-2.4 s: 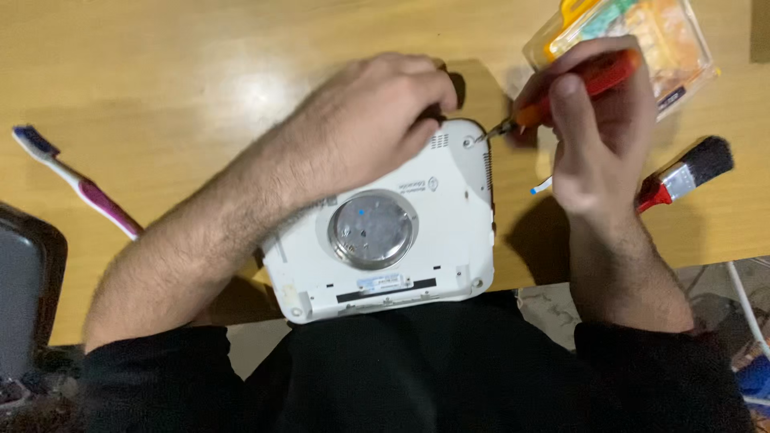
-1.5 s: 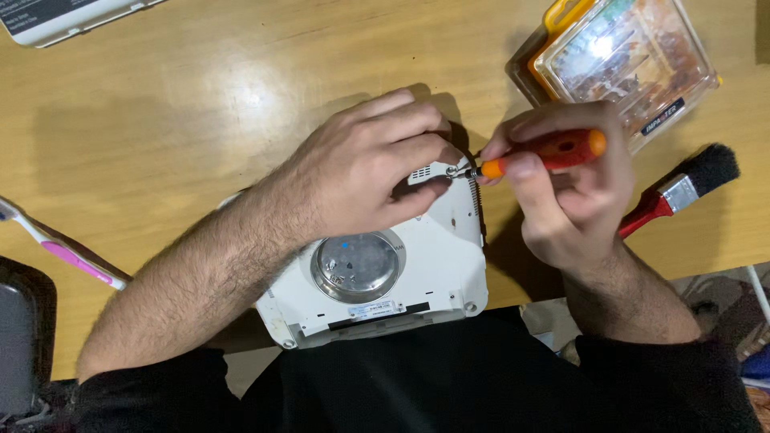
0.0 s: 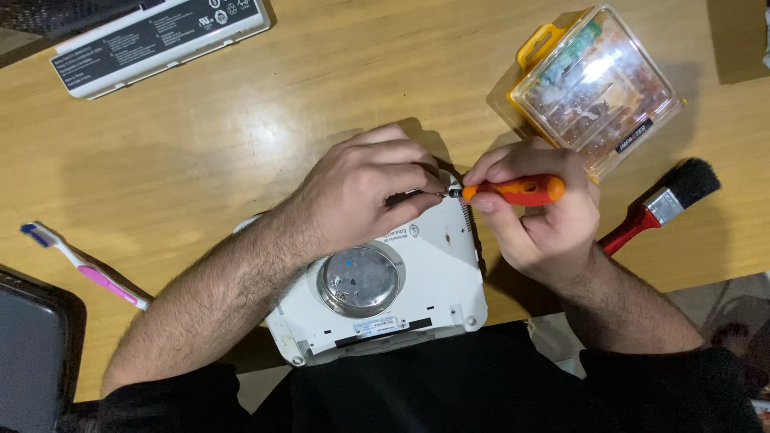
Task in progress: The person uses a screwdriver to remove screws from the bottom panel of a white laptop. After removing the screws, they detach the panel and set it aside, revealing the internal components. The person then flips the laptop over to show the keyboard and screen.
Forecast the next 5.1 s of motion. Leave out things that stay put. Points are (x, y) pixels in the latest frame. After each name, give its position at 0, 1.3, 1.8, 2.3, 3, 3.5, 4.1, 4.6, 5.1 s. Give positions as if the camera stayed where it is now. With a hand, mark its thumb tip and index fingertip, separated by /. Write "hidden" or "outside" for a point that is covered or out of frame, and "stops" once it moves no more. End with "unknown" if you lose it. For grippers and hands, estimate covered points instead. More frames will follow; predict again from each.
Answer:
orange and red screwdriver: (508, 191) (484, 193) (486, 189) (494, 192) (508, 201) (497, 200) (500, 204) (499, 198) (492, 191)
left hand: (441, 194)/(441, 190) (429, 194)/(439, 172) (430, 195)/(439, 172) (429, 195)/(437, 172) (442, 198)/(440, 187) (437, 209)/(439, 180) (437, 196)/(443, 187) (435, 201)/(437, 176) (435, 203)/(437, 176)
right hand: (479, 192)/(507, 175) (449, 201)/(462, 188) (457, 188)/(485, 174) (466, 193)/(496, 172) (488, 205)/(510, 181) (467, 206)/(476, 201) (476, 209)/(491, 193) (474, 207)/(506, 181) (461, 195)/(495, 168)

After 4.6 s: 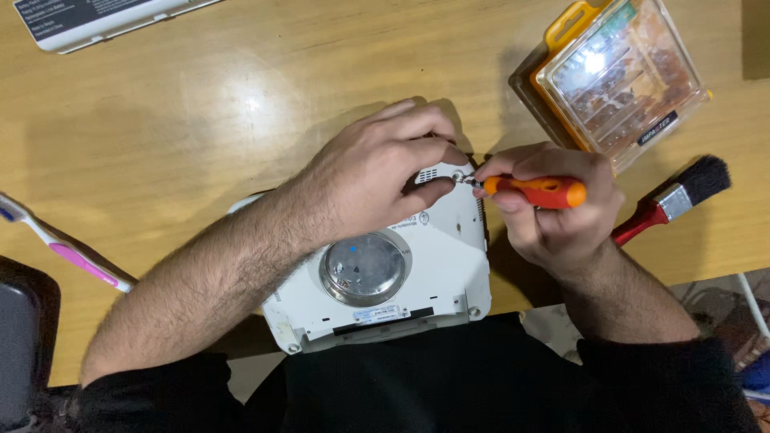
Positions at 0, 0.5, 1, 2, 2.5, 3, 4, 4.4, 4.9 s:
orange and red screwdriver: (526, 189) (516, 181) (512, 180) (507, 179) (502, 185) (497, 194) (494, 197) (482, 202) (488, 202)
left hand: (450, 189)/(453, 162) (450, 190)/(453, 162) (449, 188)/(456, 162) (449, 190)/(456, 162) (448, 188)/(454, 162) (478, 192)/(476, 175) (485, 204)/(495, 177) (486, 208)/(498, 185) (481, 204)/(475, 186)
right hand: (499, 197)/(532, 171) (483, 184)/(519, 156) (478, 178)/(503, 157) (473, 180)/(511, 159) (459, 181)/(472, 179) (449, 205)/(492, 172) (482, 215)/(511, 196) (475, 210)/(498, 206) (470, 202)/(489, 201)

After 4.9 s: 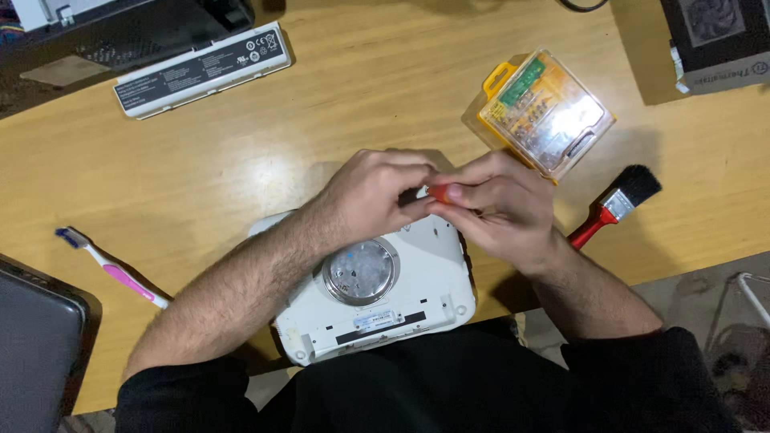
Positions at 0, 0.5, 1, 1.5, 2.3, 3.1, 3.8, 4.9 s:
orange and red screwdriver: (442, 192) (443, 191) (439, 196) (441, 191) (439, 195) (432, 193) (465, 187) (389, 270)
left hand: (445, 204)/(438, 190) (441, 202)/(432, 190) (442, 203)/(436, 194) (440, 202)/(441, 190) (448, 207)/(439, 188) (442, 204)/(432, 187) (367, 177)/(365, 151) (255, 209)/(279, 201)
right hand: (430, 196)/(441, 190) (439, 197)/(454, 191) (433, 202)/(443, 195) (434, 195)/(452, 198) (434, 210)/(463, 196) (428, 202)/(442, 196) (466, 181)/(481, 164) (382, 285)/(375, 258)

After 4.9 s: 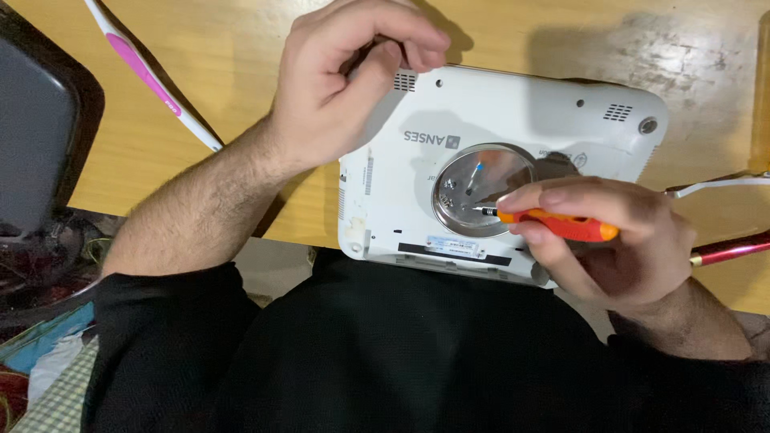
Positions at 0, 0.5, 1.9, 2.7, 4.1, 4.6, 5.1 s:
orange and red screwdriver: (547, 221) (532, 220) outside (507, 46) (410, 65) (431, 66) (423, 68)
left hand: (386, 40)/(439, 47) (395, 34)/(442, 45) (405, 115)/(397, 89) (404, 107)/(392, 96) (346, 84)/(382, 68) (350, 88)/(380, 68) (355, 88)/(380, 69)
right hand: (521, 233)/(537, 198) (504, 228)/(535, 196) outside (497, 44)/outside (401, 83)/(389, 19) (402, 73)/(414, 72) (396, 79)/(405, 54)

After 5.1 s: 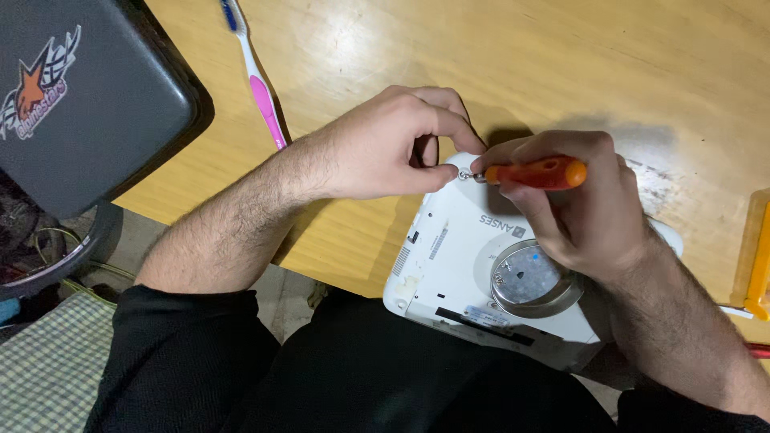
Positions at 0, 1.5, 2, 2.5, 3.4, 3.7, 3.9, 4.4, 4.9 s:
orange and red screwdriver: (527, 174) (513, 179) (511, 180) (507, 185) (497, 180) (500, 167) (495, 174) (477, 199) (486, 219)
left hand: (452, 171)/(478, 162) (454, 170)/(475, 163) (451, 170)/(474, 159) (449, 173)/(472, 162) (451, 176)/(477, 158) (485, 193)/(486, 167) (474, 190)/(491, 170) (484, 205)/(496, 186) (494, 223)/(500, 192)
right hand: (502, 177)/(512, 160) (494, 186)/(498, 163) (492, 187)/(517, 152) (484, 194)/(505, 156) (465, 190)/(486, 165) (477, 197)/(491, 159) (482, 215)/(465, 189) (468, 235)/(478, 213) (458, 242)/(483, 216)

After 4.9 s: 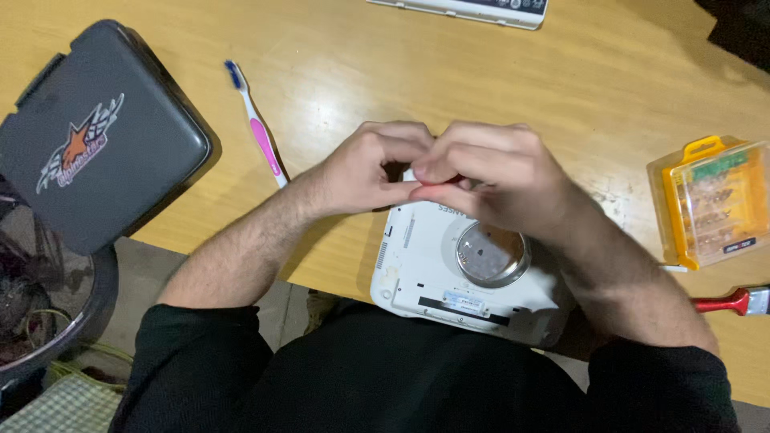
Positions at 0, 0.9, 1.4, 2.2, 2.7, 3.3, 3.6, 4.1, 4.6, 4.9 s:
orange and red screwdriver: (428, 182) (430, 181) (438, 173) (435, 165) (432, 171) (430, 174) (426, 172) (423, 174) (432, 172) (467, 163)
left hand: (441, 195)/(444, 174) (442, 189)/(433, 172) (438, 178)/(431, 173) (439, 180)/(437, 161) (441, 186)/(432, 160) (434, 191)/(441, 155) (444, 191)/(436, 160) (441, 186)/(434, 161) (443, 192)/(450, 159) (441, 206)/(452, 144)
right hand: (412, 204)/(425, 179) (415, 184)/(429, 180) (412, 180)/(433, 175) (418, 171)/(435, 158) (408, 193)/(437, 167) (417, 197)/(421, 167) (412, 192)/(437, 165) (414, 192)/(428, 172) (411, 189)/(442, 165) (439, 184)/(455, 150)

